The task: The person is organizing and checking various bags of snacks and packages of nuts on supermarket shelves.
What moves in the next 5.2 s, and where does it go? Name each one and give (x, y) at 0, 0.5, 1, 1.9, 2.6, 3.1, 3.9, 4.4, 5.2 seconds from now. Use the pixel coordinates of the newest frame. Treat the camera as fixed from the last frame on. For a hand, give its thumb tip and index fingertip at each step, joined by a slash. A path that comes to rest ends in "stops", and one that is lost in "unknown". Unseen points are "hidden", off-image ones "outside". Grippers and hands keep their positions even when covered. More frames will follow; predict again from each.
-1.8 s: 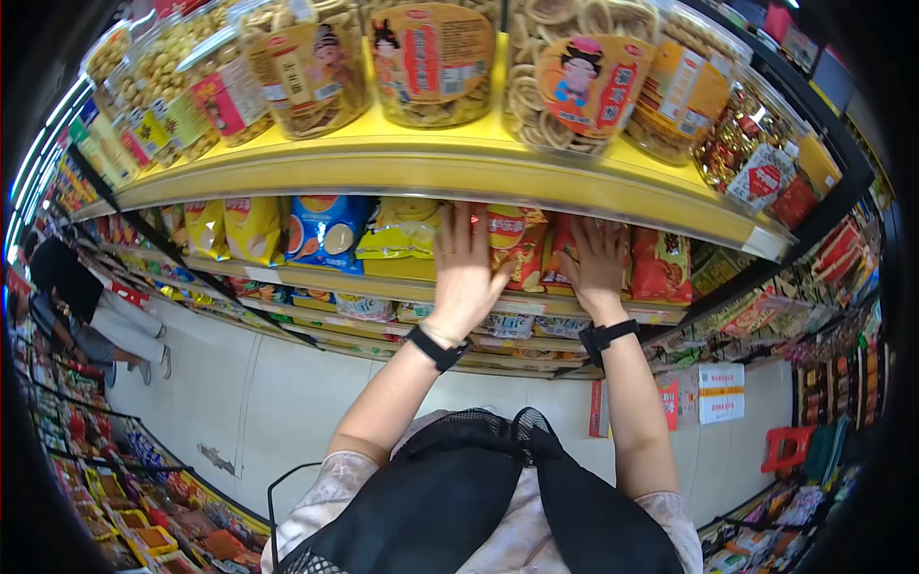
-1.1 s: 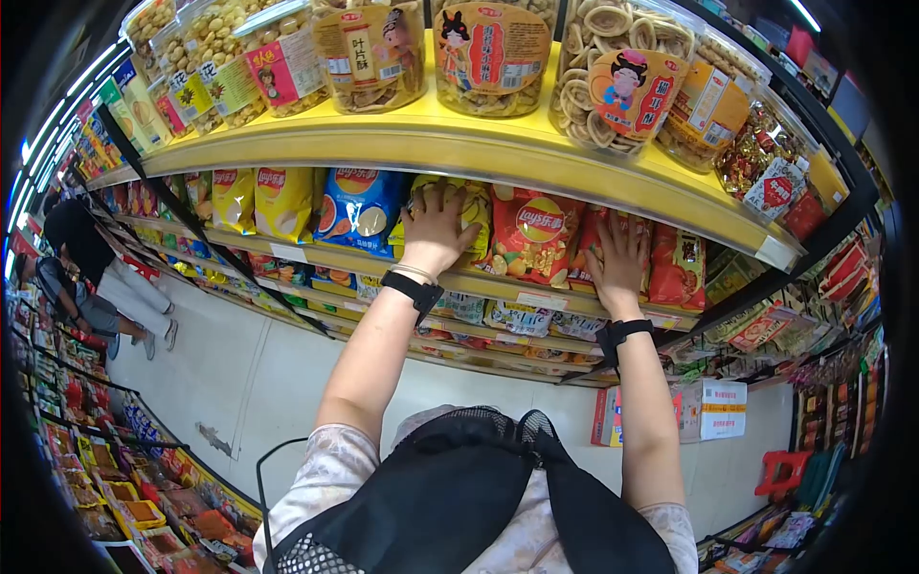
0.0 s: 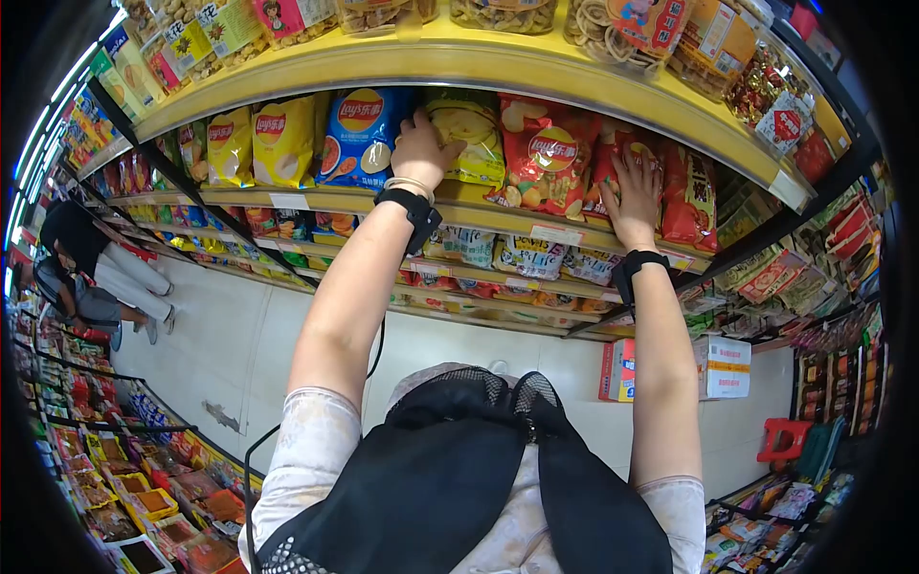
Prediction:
yellow banana chips bag: (462, 141) (448, 144) (444, 141) (355, 159) (364, 171) (362, 168) (366, 171) (428, 157) (448, 152)
left hand: (465, 143)/(418, 109) (433, 151)/(404, 112) (428, 132)/(410, 89) (342, 193)/(307, 167) (340, 206)/(319, 177) (340, 203)/(320, 174) (342, 204)/(322, 177) (393, 176)/(375, 142) (433, 195)/(410, 141)
right hand: (603, 180)/(615, 150) (603, 180)/(615, 150) (604, 181)/(615, 150) (446, 89)/(456, 63) (447, 70)/(457, 45) (430, 98)/(447, 72) (424, 129)/(445, 90) (442, 164)/(475, 130) (468, 197)/(472, 154)

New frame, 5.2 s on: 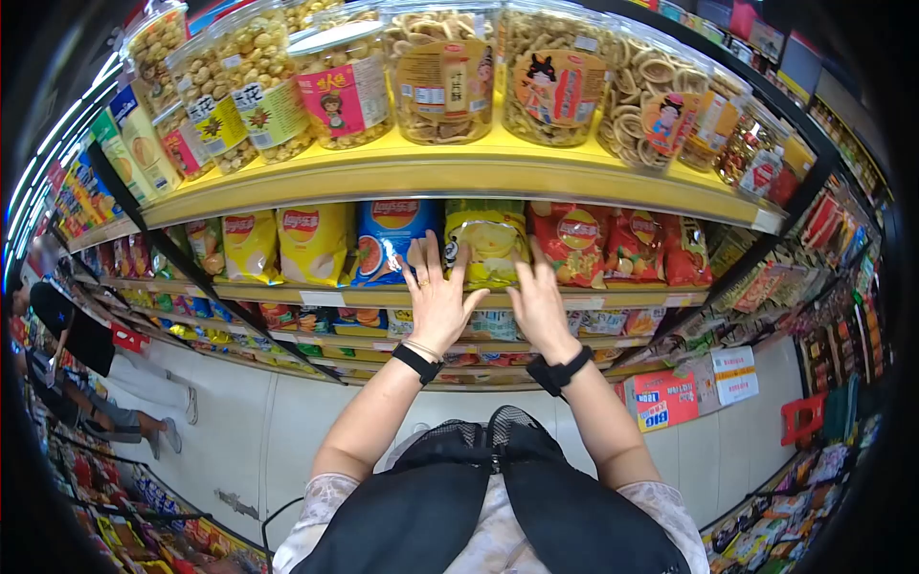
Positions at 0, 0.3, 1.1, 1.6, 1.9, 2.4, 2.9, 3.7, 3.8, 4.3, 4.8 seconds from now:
left hand: (482, 287)/(458, 240) (436, 276)/(408, 236) (417, 363)/(379, 339) (433, 382)/(415, 358) (455, 403)/(447, 384) unknown
right hand: (514, 285)/(517, 247) (566, 286)/(571, 263) (608, 271)/(629, 244) (613, 277)/(636, 250) (614, 281)/(634, 249) (664, 277)/(688, 251) (674, 306)/(688, 274) (674, 310)/(685, 276) unknown

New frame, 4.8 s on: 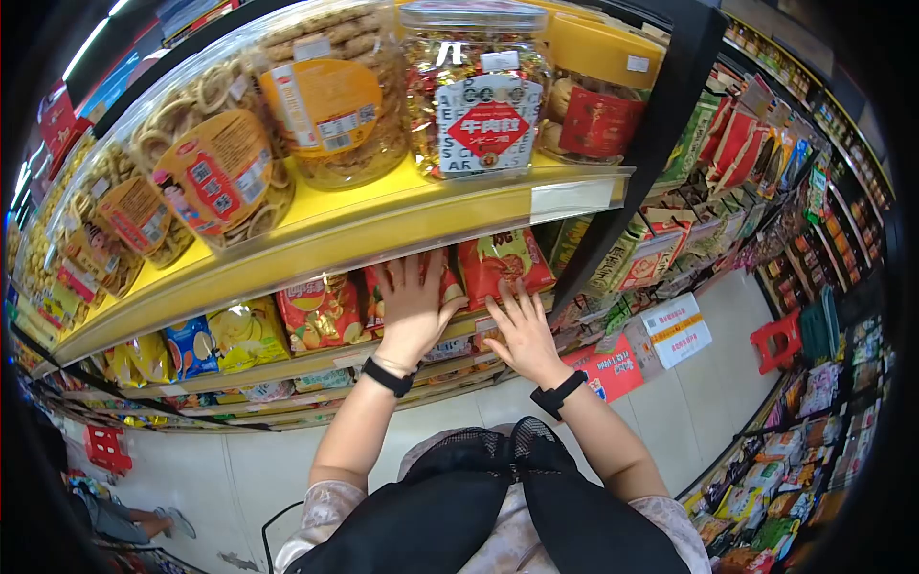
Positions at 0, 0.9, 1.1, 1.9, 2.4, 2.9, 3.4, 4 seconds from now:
left hand: (462, 295)/(436, 241) (581, 293)/(574, 254) (613, 277)/(598, 243) (636, 289)/(634, 253) (616, 308)/(620, 280) (606, 330)/(605, 305) (602, 363)/(599, 339) (597, 378)/(594, 355)
right hand: (488, 338)/(489, 295) (657, 260)/(682, 244) (652, 257)/(681, 234) (695, 265)/(710, 244) (678, 220)/(690, 211) (688, 216)/(699, 195) (686, 195)/(688, 178) (685, 187)/(682, 176)

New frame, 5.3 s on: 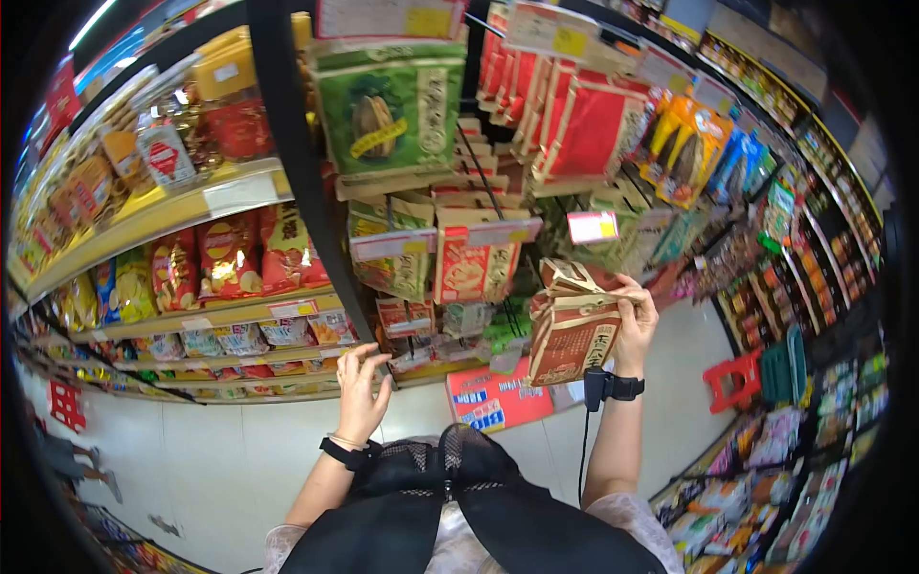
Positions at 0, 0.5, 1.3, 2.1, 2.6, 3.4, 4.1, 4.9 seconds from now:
bunch of brown sunflower seed packets: (574, 327) (467, 430) (455, 438) (486, 423) (401, 418) (450, 388) (482, 390) (482, 402)
brown sunflower seed packet: hidden hidden hidden hidden hidden (583, 283) (663, 305) (650, 302)
left hand: (388, 377)/(386, 355) (470, 432)/(475, 363) (433, 400)/(438, 398) (434, 426)/(437, 424) (361, 427)/(365, 425) (391, 392)/(391, 384) (430, 393)/(422, 383) (437, 400)/(431, 392)
right hand: (619, 292)/(618, 295) (530, 401)/(534, 406) (511, 412)/(506, 398) (538, 204)/(539, 188) (541, 171)/(540, 157) (608, 269)/(598, 261) (649, 281)/(646, 282) (634, 279)/(624, 280)

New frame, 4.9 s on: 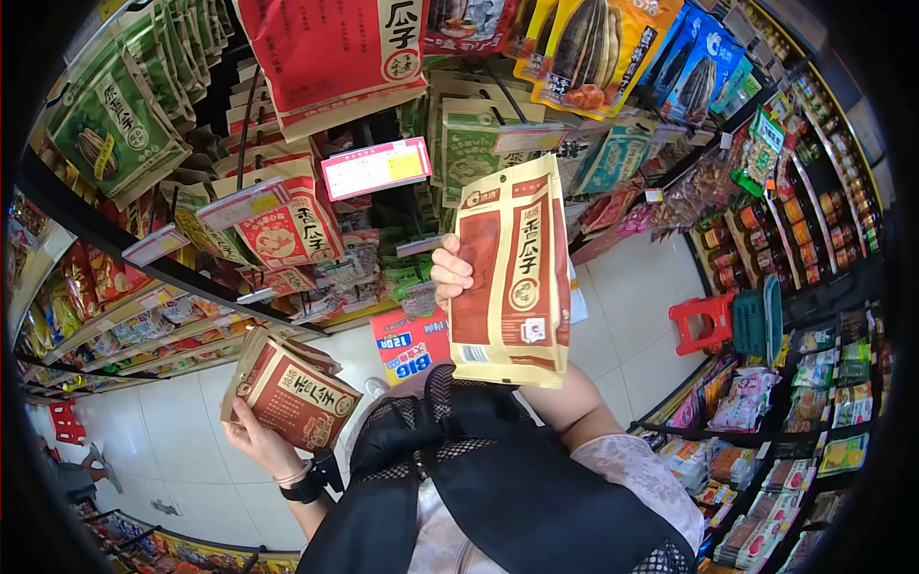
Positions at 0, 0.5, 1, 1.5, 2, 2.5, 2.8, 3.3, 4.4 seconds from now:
bunch of brown sunflower seed packets: (294, 395) (295, 390) (288, 393) (276, 404) (276, 395) (281, 395) (282, 397) (279, 395) (336, 375)
brown sunflower seed packet: (510, 276) (447, 282) (400, 261) (381, 221) (372, 237) (380, 232) (382, 225) (369, 155) (324, 162)
left hand: (232, 397)/(237, 385) (236, 391)/(240, 380) (240, 395)/(243, 386) (230, 411)/(232, 403) (229, 402)/(233, 392) (233, 400)/(237, 391) (236, 402)/(238, 396) (236, 400)/(240, 394) (297, 359)/(298, 351)
right hand: (485, 238)/(458, 242) (484, 247)/(473, 243) (440, 220)/(437, 218) (413, 177)/(408, 166) (406, 183)/(402, 175) (409, 182)/(402, 176) (413, 178)/(408, 172) (384, 116)/(392, 108) (362, 312)/(350, 315)

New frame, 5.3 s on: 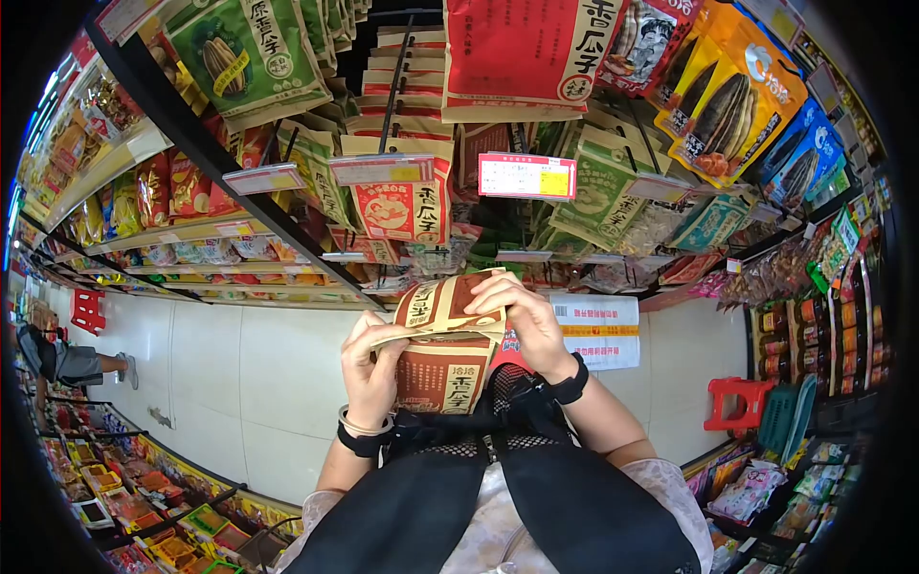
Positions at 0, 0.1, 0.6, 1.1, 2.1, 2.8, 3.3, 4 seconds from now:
bunch of brown sunflower seed packets: (439, 362) (438, 364) (428, 368) (401, 370) (364, 378) (374, 375) (411, 368) (419, 357)
brown sunflower seed packet: (452, 303) (451, 302) (485, 295) (526, 252) (506, 204) (492, 169) stops
left hand: (407, 335)/(409, 327) (406, 335)/(408, 327) (398, 326)/(388, 308) (355, 346)/(352, 343) (303, 362)/(297, 355) (326, 355)/(321, 358) (372, 328)/(373, 323) (379, 317)/(381, 305)
right hand: (492, 312)/(480, 308) (493, 315)/(480, 309) (545, 281)/(521, 288) (577, 215)/(558, 222) (557, 164)/(546, 156) (477, 271)/(480, 235) (452, 334)/(451, 330) (460, 313)/(475, 321)

